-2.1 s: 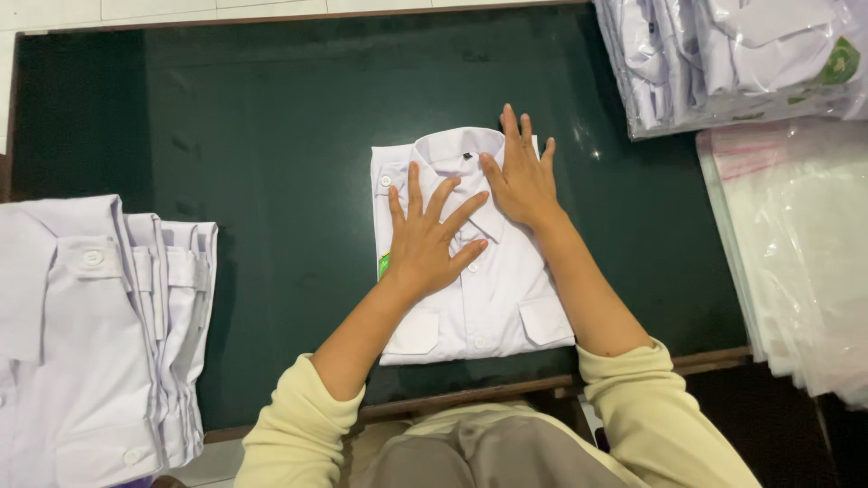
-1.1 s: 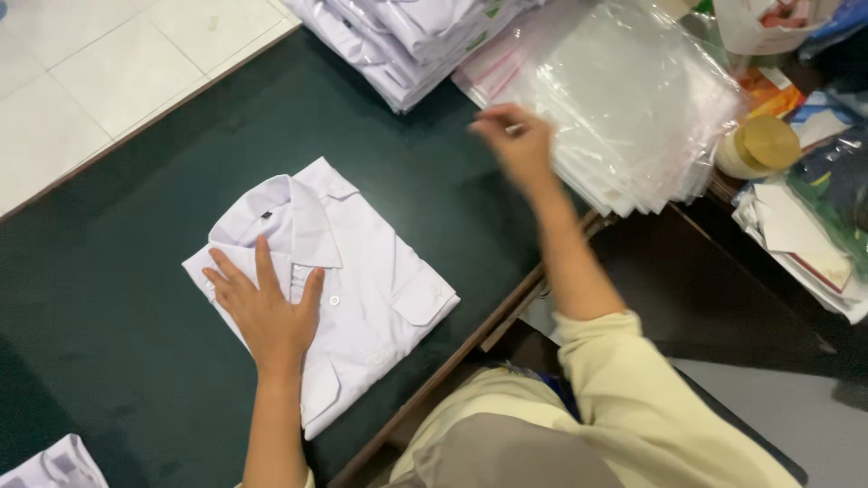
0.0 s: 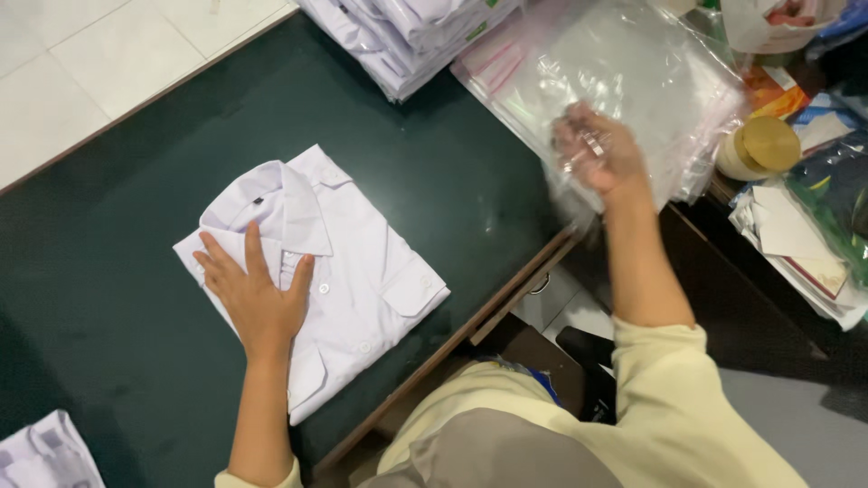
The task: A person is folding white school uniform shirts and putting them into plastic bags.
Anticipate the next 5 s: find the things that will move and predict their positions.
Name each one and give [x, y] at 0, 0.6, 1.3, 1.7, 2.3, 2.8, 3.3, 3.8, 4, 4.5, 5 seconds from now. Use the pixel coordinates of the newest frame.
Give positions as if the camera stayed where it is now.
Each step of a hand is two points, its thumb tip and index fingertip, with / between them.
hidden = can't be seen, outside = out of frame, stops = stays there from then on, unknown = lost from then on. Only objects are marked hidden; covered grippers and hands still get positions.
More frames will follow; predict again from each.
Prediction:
folded white uniform shirt: [312, 278] [312, 278] [312, 278] [305, 273] [446, 215] [430, 252] [435, 262] [428, 265] [416, 283] [412, 283] [469, 263]
clear plastic bag: [617, 115] [350, 247] [206, 406] [206, 421] [159, 382] [158, 384] [158, 384] [158, 384] [158, 384] [158, 384] [183, 394]
left hand: [316, 266]/[253, 231] [336, 351]/[270, 320] outside/[291, 467] [358, 417]/[285, 384] [276, 352]/[234, 337] [394, 304]/[363, 297] [403, 264]/[367, 276] [417, 273]/[375, 266] [412, 277]/[376, 272] [411, 315]/[387, 289] [342, 462]/[282, 439]
right hand: [583, 109]/[576, 119] [332, 265]/[341, 287] [337, 260]/[336, 216] [343, 256]/[382, 205] [457, 151]/[467, 140] [428, 201]/[465, 163] [419, 238]/[466, 204] [438, 278]/[434, 230] [428, 361]/[403, 255] [417, 298]/[412, 256] [476, 260]/[471, 236]

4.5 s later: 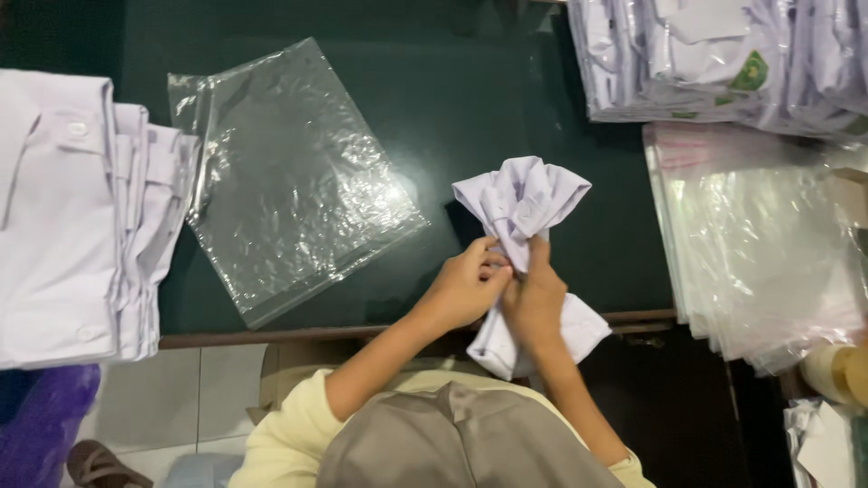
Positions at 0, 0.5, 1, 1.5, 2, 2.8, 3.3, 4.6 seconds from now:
folded white uniform shirt: [526, 258] [569, 280] [558, 301] [499, 306] [495, 287] [493, 263] [537, 259] [579, 211]
clear plastic bag: [292, 180] [295, 204] [333, 190] [332, 197] [357, 190] [479, 170] [556, 199] [588, 206]
left hand: [511, 279]/[498, 249] [356, 349]/[335, 294] [390, 282]/[393, 246] [406, 274]/[410, 234] [433, 293]/[440, 244] [543, 365]/[572, 336] [526, 281]/[488, 209] [492, 310]/[487, 271]
right hand: [507, 275]/[529, 242] [572, 283]/[574, 265] [566, 315]/[564, 288] [500, 322]/[492, 289] [497, 313]/[491, 288] [493, 289]/[498, 257] [539, 276]/[556, 247] [572, 214]/[591, 186]

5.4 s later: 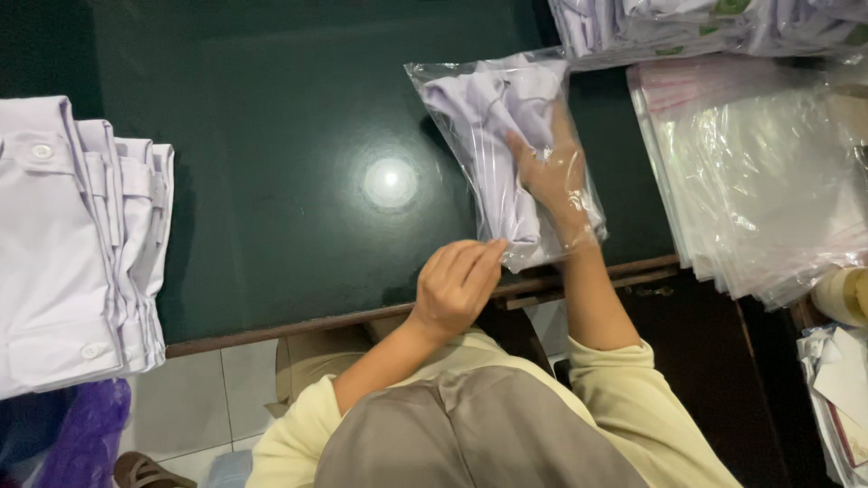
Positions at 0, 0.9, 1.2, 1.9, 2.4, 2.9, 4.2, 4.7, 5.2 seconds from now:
folded white uniform shirt: [513, 160] [506, 164] [499, 162] [520, 175] [526, 188] [522, 174] [386, 123] [380, 121] [377, 125]
clear plastic bag: [507, 156] [502, 157] [495, 154] [521, 174] [526, 188] [522, 177] [387, 129] [382, 127] [379, 131]
left hand: [501, 263]/[510, 249] [486, 283]/[483, 280] [491, 285]/[488, 281] [495, 296]/[491, 296] [492, 282]/[449, 254] [504, 269]/[479, 242] [346, 243]/[310, 212] [338, 249]/[336, 229] [368, 246]/[363, 219]
right hand: [506, 135]/[556, 100] [434, 199]/[430, 172] [432, 187]/[421, 153] [479, 203]/[482, 164] [510, 305]/[508, 252] [515, 284]/[516, 217] [500, 199]/[505, 199] [452, 204]/[437, 194] [465, 201]/[459, 199]

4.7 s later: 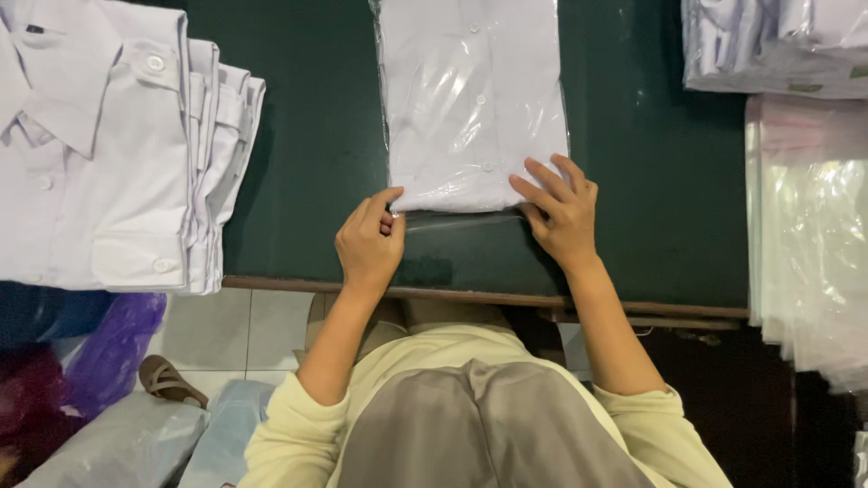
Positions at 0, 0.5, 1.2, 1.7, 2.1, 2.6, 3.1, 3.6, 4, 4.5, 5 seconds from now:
folded white uniform shirt: [472, 100] [470, 104] [473, 92] [472, 97] [474, 96] [470, 94] [475, 85] [473, 82] [483, 90] [486, 101] [496, 118]
clear plastic bag: [472, 107] [469, 111] [472, 99] [472, 104] [474, 105] [469, 101] [475, 91] [473, 88] [482, 97] [485, 107] [496, 121]
left hand: [400, 222]/[404, 202] [432, 227]/[435, 198] [449, 221]/[451, 209] [496, 210]/[528, 197] [506, 208]/[507, 206] [513, 213]/[502, 207] [529, 176]/[525, 179] [520, 185]/[525, 183] [514, 203]/[513, 204] [523, 225]/[520, 214] [530, 232]/[520, 231]
right hand: [525, 203]/[513, 189] [540, 202]/[535, 199] [551, 200]/[552, 213] [556, 239]/[557, 221] [555, 224]/[557, 231] [555, 223]/[555, 216] [562, 207]/[555, 197] [568, 191]/[562, 195] [569, 217]/[552, 216] [567, 210]/[566, 212] [571, 223]/[569, 224]

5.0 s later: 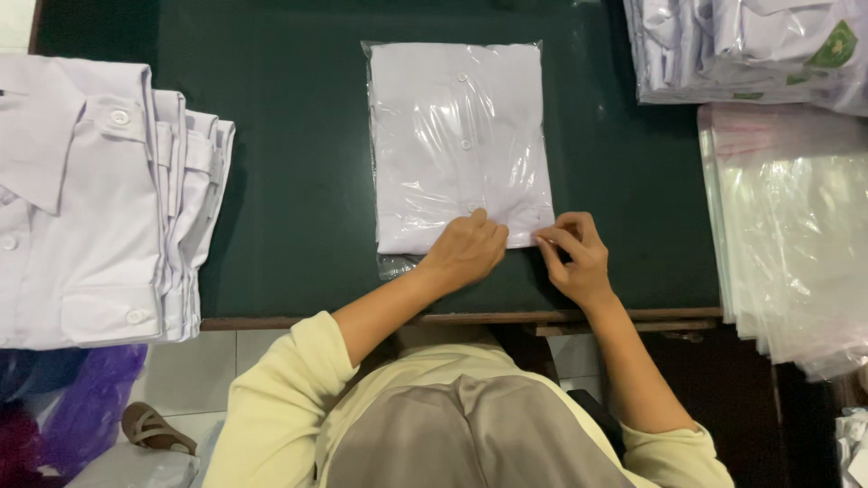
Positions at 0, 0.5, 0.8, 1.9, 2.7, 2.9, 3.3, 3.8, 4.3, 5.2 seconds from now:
left hand: [504, 251]/[495, 251] [511, 243]/[493, 242] [506, 245]/[494, 241] [415, 263]/[404, 266] [402, 268]/[393, 256] [397, 269]/[390, 263] [392, 254]/[382, 260] [405, 235]/[424, 204] [482, 230]/[491, 194] [427, 249]/[437, 241]
right hand: [541, 241]/[540, 243] [549, 226]/[555, 228] [513, 262]/[518, 221] [510, 247]/[515, 201] [514, 239]/[514, 202] [514, 239]/[514, 201] [513, 240]/[514, 202] [513, 240]/[515, 201] [486, 257]/[488, 216] [520, 233]/[511, 200]

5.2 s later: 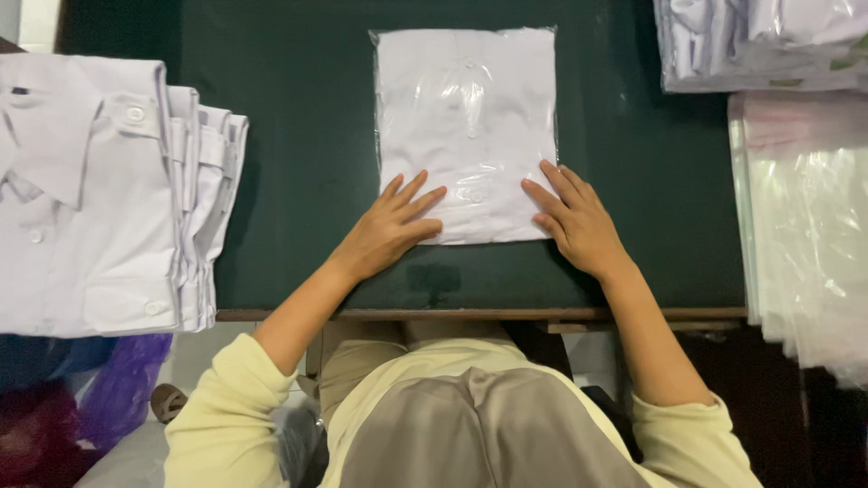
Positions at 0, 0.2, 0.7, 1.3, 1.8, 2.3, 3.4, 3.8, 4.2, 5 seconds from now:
folded white uniform shirt: [467, 136] [467, 136] [467, 136] [466, 133] [469, 131] [457, 157] [445, 208] [443, 216] [437, 240] [428, 238]
clear plastic bag: [467, 136] [467, 136] [467, 136] [466, 133] [469, 131] [457, 157] [445, 208] [443, 216] [437, 240] [428, 238]
left hand: [439, 243]/[450, 235] [441, 258]/[442, 237] [442, 243]/[441, 234] [432, 243]/[430, 235] [404, 262]/[411, 233] [399, 258]/[400, 246] [377, 95]/[353, 107] [371, 100]/[352, 119] [362, 115]/[347, 138] [349, 97]/[346, 139]
right hand: [535, 227]/[526, 193] [539, 226]/[528, 193] [536, 243]/[541, 225] [554, 223]/[551, 231] [552, 250]/[543, 232] [552, 251]/[549, 242] [519, 105]/[547, 112] [481, 130]/[485, 99] [490, 145]/[514, 139] [508, 151]/[508, 152]

